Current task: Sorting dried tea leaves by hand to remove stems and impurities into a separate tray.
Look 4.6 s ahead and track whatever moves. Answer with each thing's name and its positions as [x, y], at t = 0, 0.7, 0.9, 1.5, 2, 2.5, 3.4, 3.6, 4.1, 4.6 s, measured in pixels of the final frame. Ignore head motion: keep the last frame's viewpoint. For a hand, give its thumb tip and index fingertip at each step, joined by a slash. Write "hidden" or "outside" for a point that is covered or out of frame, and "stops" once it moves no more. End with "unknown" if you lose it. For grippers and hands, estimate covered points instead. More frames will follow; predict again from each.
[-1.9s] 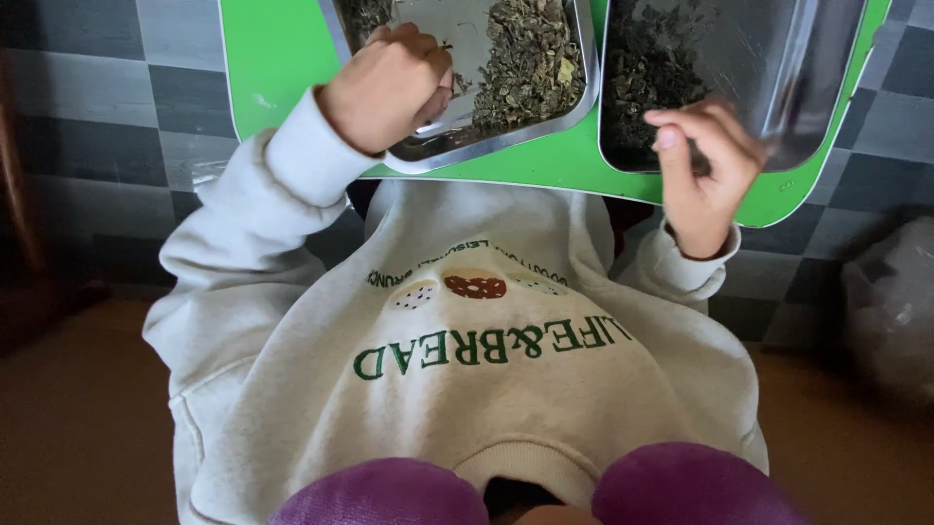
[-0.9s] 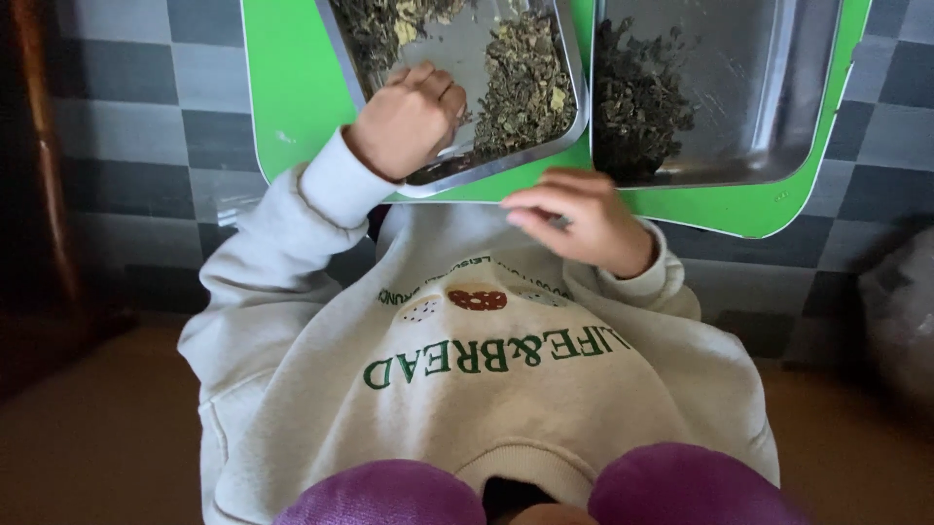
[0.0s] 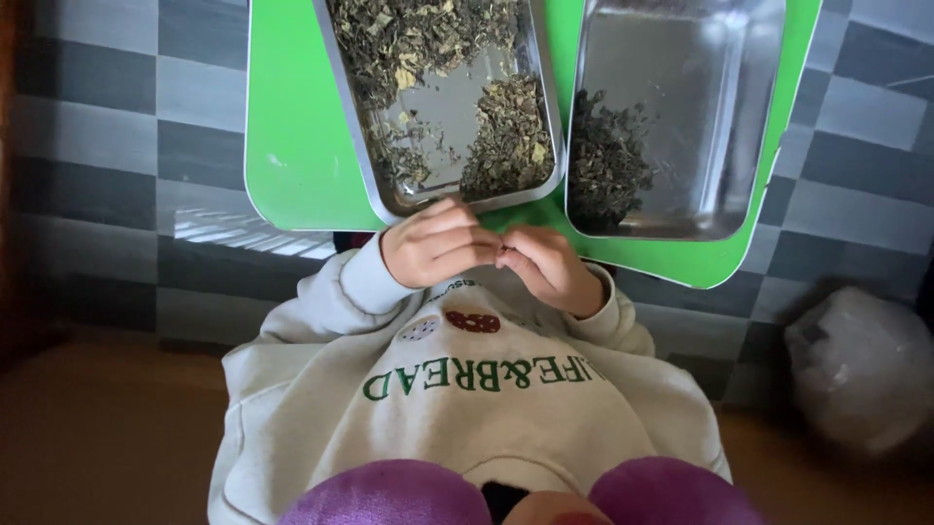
left hand: [501, 261]/[500, 256] [319, 185]/[319, 192] [374, 139]/[363, 139] [412, 102]/[411, 108] [517, 260]/[503, 264] [401, 261]/[387, 263] [421, 135]/[413, 126] [386, 139]/[377, 127] [400, 164]/[391, 160] [400, 163]/[397, 157]
right hand: [502, 251]/[498, 258] [635, 181]/[614, 173] [620, 180]/[613, 169] [605, 176]/[606, 164] [496, 216]/[477, 220] [611, 214]/[614, 201] [639, 181]/[627, 166] [585, 192]/[577, 178] [415, 240]/[427, 178] [448, 171]/[450, 170]

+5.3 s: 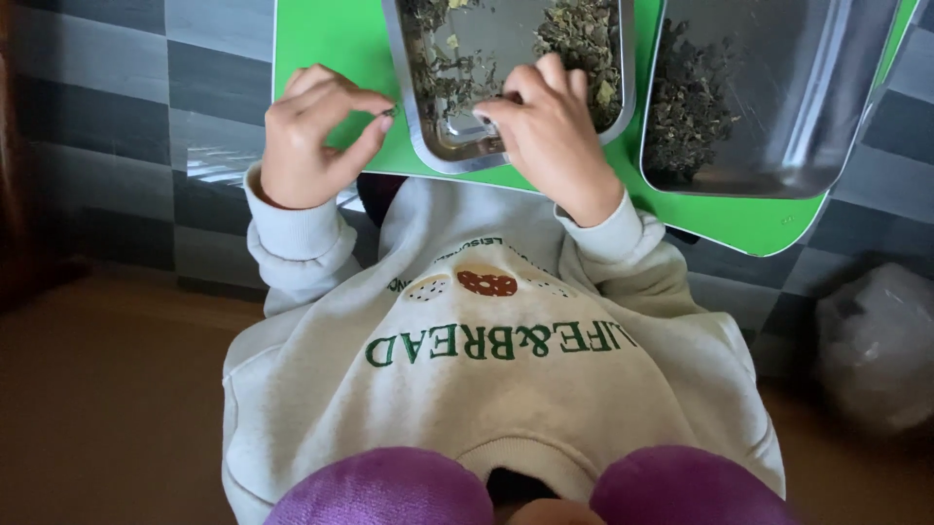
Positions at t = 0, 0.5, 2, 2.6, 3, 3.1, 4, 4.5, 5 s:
left hand: [390, 110]/[387, 111] [421, 105]/[421, 103] [518, 121]/[525, 114] [461, 89]/[454, 90] [473, 78]/[455, 79] [484, 90]/[461, 81] [422, 101]/[412, 96] [451, 90]/[439, 77] [563, 206]/[555, 211]
right hand: [490, 116]/[478, 107] [480, 120]/[452, 114] [572, 85]/[566, 88] [714, 101]/[703, 82] [677, 133]/[665, 113] [627, 148]/[628, 102] [787, 185]/[790, 113] [738, 158]/[782, 81] [585, 161]/[548, 147]

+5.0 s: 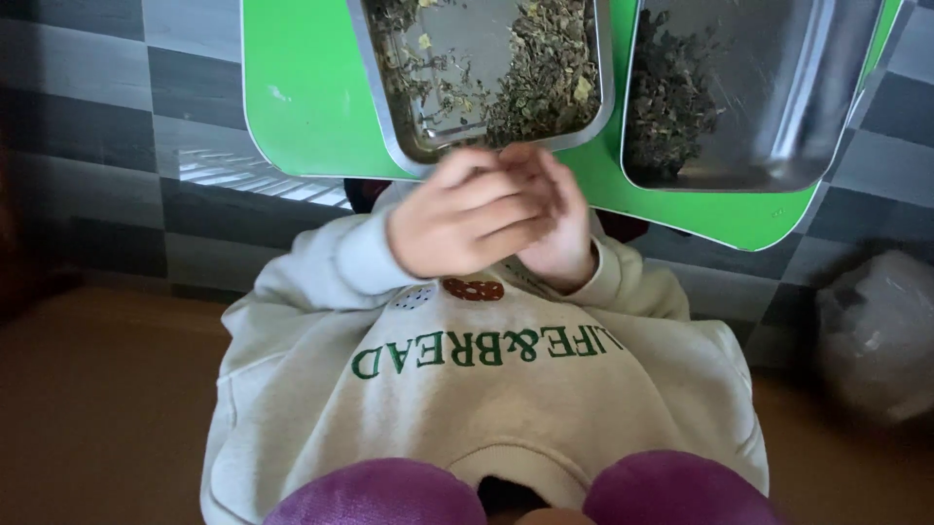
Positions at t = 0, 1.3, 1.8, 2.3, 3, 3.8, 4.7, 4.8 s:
left hand: [547, 211]/[539, 217] [421, 80]/[419, 78] [427, 83]/[423, 76] [435, 125]/[425, 121] [405, 61]/[409, 50] [419, 69]/[419, 62] [528, 210]/[509, 199] [499, 202]/[480, 186]
right hand: [571, 161]/[532, 149] [751, 197]/[828, 106] [748, 188]/[775, 122] [612, 170]/[588, 135] [836, 159]/[842, 105] [744, 120]/[745, 78] [505, 162]/[499, 184] [526, 160]/[508, 179]

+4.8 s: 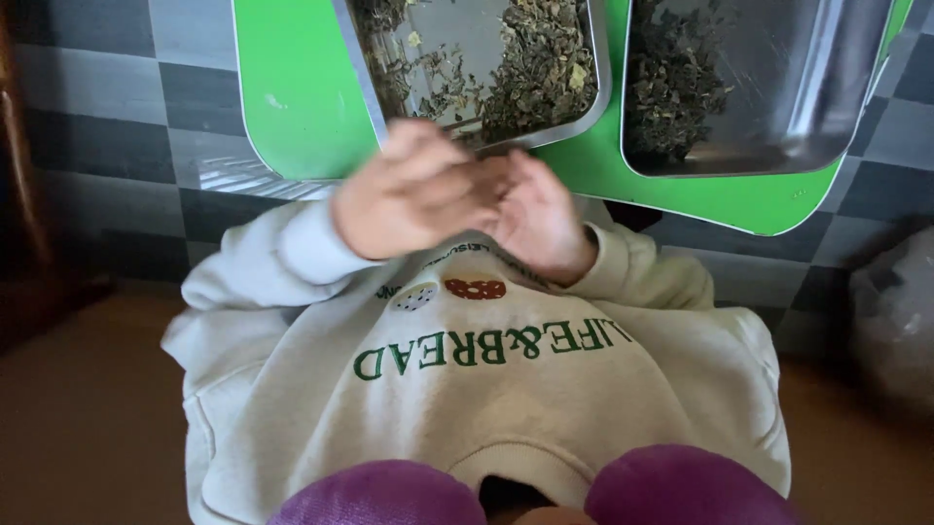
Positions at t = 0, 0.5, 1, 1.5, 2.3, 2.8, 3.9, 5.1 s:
left hand: [496, 198]/[477, 183] [296, 106]/[291, 110] unknown
right hand: [528, 154]/[509, 174] [727, 106]/[679, 51] [535, 120]/[524, 93] [464, 93]/[446, 87] [461, 80]/[462, 78] [529, 64]/[516, 75] [778, 128]/[723, 106] [422, 222]/[420, 75]

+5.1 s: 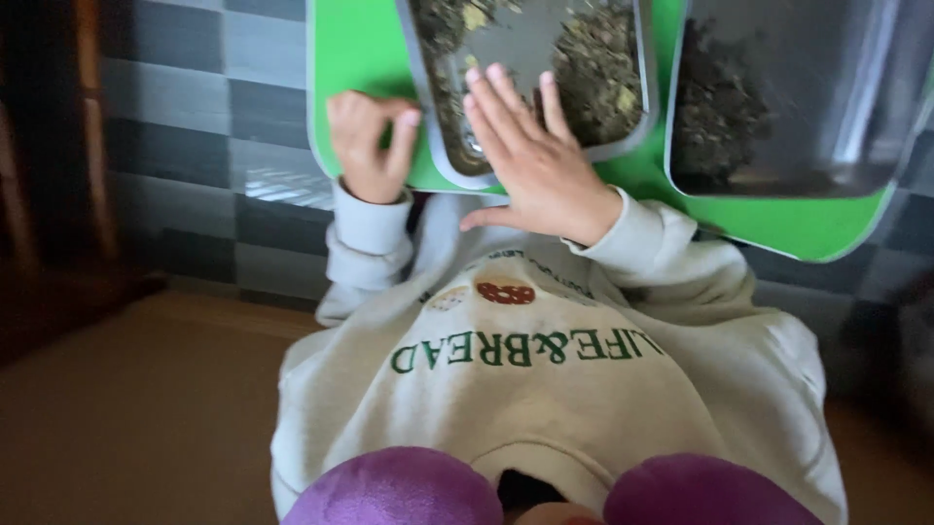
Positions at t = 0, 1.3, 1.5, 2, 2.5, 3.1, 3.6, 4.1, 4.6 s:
small pile of olive-green dried tea leaves: [598, 73] [577, 88] [591, 76] [600, 75] [594, 79] [592, 78] [595, 73] [592, 73] [586, 73]
left hand: [410, 112]/[407, 119] [451, 127]/[442, 126] [452, 127]/[439, 130] stops
right hand: [462, 233]/[469, 96] [446, 219]/[466, 138] [464, 207]/[509, 112] [482, 205]/[516, 147] [485, 174]/[525, 153] [484, 182]/[535, 76] [475, 160]/[532, 58] [501, 194]/[542, 105] [498, 191]/[545, 155]

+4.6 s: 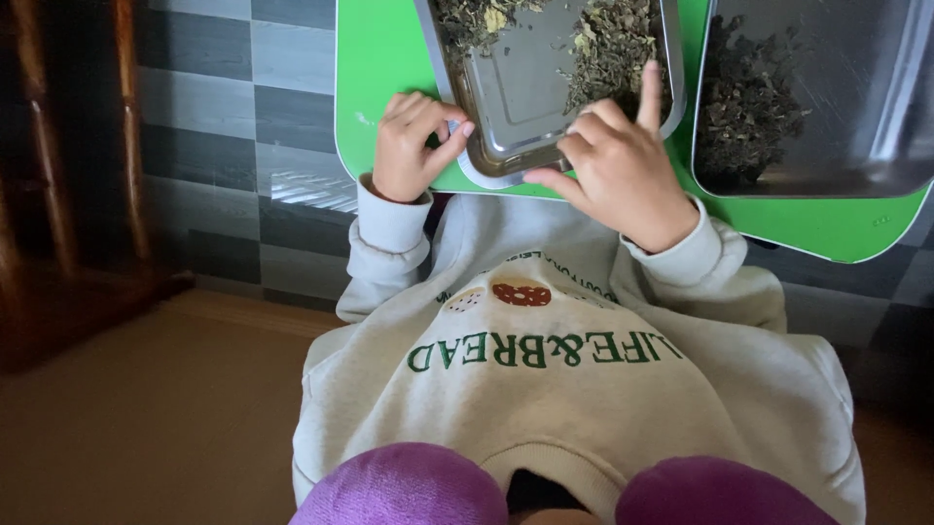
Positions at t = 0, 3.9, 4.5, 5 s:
small pile of olive-green dried tea leaves: [616, 61] [643, 53] stops
left hand: [472, 122]/[462, 126] outside outside unknown
right hand: [522, 185]/[571, 149] [765, 312]/[641, 448] [659, 309]/[616, 364] [626, 265]/[594, 316]

